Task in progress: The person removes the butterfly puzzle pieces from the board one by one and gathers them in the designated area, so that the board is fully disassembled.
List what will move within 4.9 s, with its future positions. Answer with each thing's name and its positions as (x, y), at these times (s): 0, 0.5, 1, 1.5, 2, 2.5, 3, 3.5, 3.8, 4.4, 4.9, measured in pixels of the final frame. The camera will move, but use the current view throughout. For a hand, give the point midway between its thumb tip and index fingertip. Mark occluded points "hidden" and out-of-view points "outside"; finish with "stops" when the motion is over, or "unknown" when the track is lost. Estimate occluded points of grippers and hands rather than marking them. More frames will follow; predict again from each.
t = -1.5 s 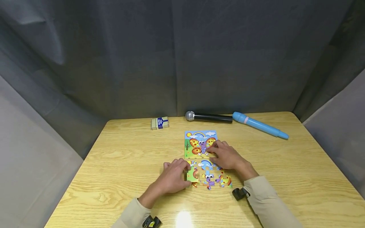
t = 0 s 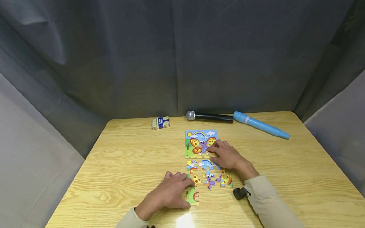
puzzle piece with purple butterfly body: (201, 152) (201, 152) (201, 152) (201, 152) (203, 151) (203, 150) (203, 151) (204, 157) (205, 160) (208, 173) (211, 186)
left hand: (197, 193) (202, 171) (202, 156) (205, 148) (205, 149) (205, 149) (204, 150) (206, 156) (207, 160) (208, 173) (210, 184)
right hand: (213, 153) (215, 151) (220, 149) stops

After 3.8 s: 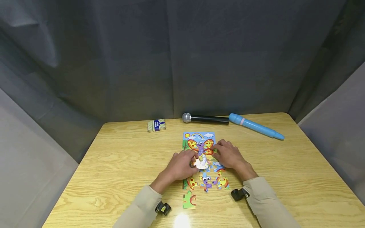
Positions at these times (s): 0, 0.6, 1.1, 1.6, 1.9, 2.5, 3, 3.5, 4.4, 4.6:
puzzle piece with purple butterfly body: (201, 163) (204, 176) (207, 188) (209, 200) stops
left hand: (203, 163) (204, 175) (206, 187) (206, 198) (207, 199) (209, 171) (207, 154) (209, 151) stops

